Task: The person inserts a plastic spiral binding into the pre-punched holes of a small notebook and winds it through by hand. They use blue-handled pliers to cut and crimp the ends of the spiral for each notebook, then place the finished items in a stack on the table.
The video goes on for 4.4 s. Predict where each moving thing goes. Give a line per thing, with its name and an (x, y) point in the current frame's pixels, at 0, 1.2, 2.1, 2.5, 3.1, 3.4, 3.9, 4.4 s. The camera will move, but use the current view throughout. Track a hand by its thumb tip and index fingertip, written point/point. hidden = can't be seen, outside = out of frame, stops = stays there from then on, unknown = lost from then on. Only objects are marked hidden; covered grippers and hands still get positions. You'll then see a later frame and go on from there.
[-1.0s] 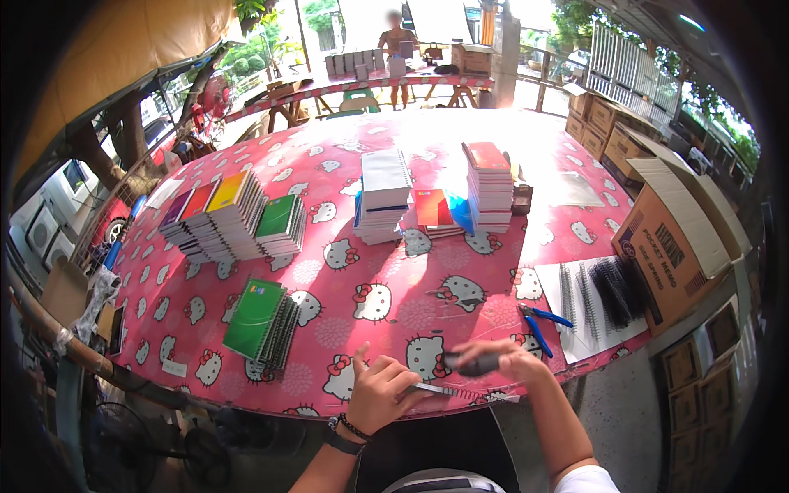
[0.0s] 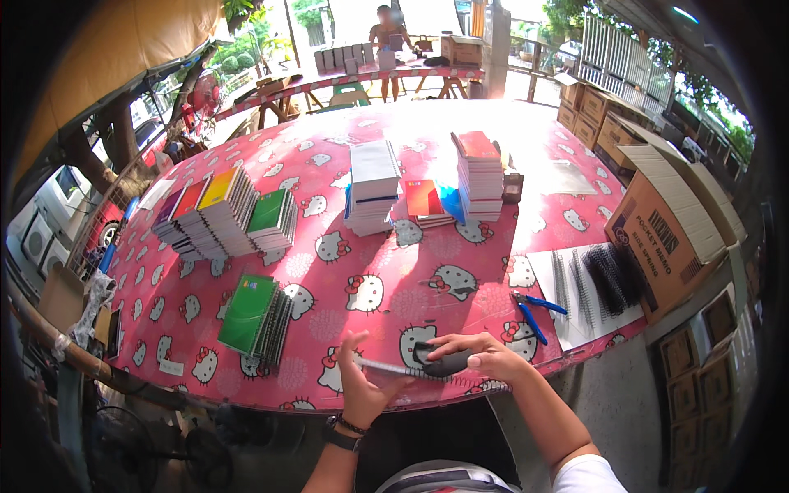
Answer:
green spiral notebook: (422, 376) (415, 377) (437, 363) (410, 368) (394, 380) (385, 382) (392, 398) (290, 345)
black curved rubber pad: (443, 360) (402, 349) (433, 317) stops
left hand: (408, 368)/(361, 335) (413, 380)/(379, 363) (421, 367)/(412, 358) (419, 373)/(404, 360) (398, 384)/(381, 376) (397, 380)/(378, 375) (400, 391)/(384, 381) (236, 343)/(229, 336)
right hand: (465, 368)/(435, 357) (415, 358)/(402, 346) (420, 371)/(424, 350) (416, 373)/(412, 357) (402, 385)/(396, 367) (409, 386)/(384, 370) (401, 397)/(405, 377) (412, 418)/(408, 394)

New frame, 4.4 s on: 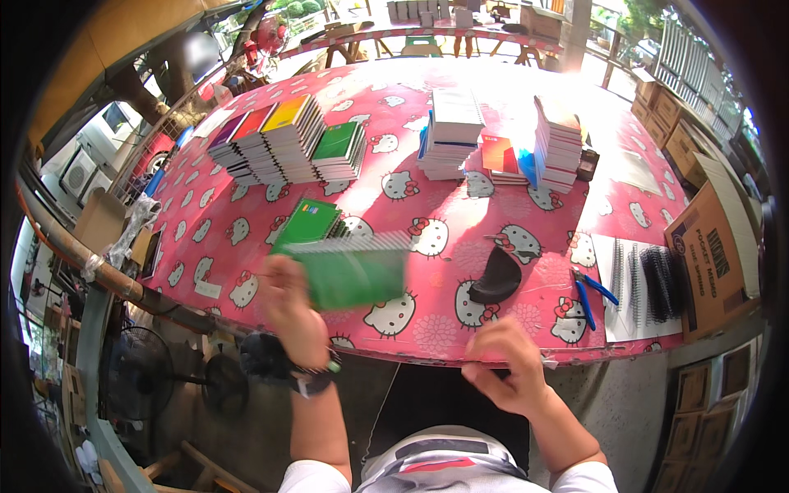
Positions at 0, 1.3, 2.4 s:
green spiral notebook: (349, 274) (304, 229) (318, 227)
black curved rubber pad: (497, 277) (493, 277) (599, 233)
left hand: (291, 264)/(284, 256) (309, 263)/(302, 208) (345, 261)/(332, 214)
right hand: (461, 374)/(464, 347) (485, 310)/(493, 263) (605, 273)/(636, 253)

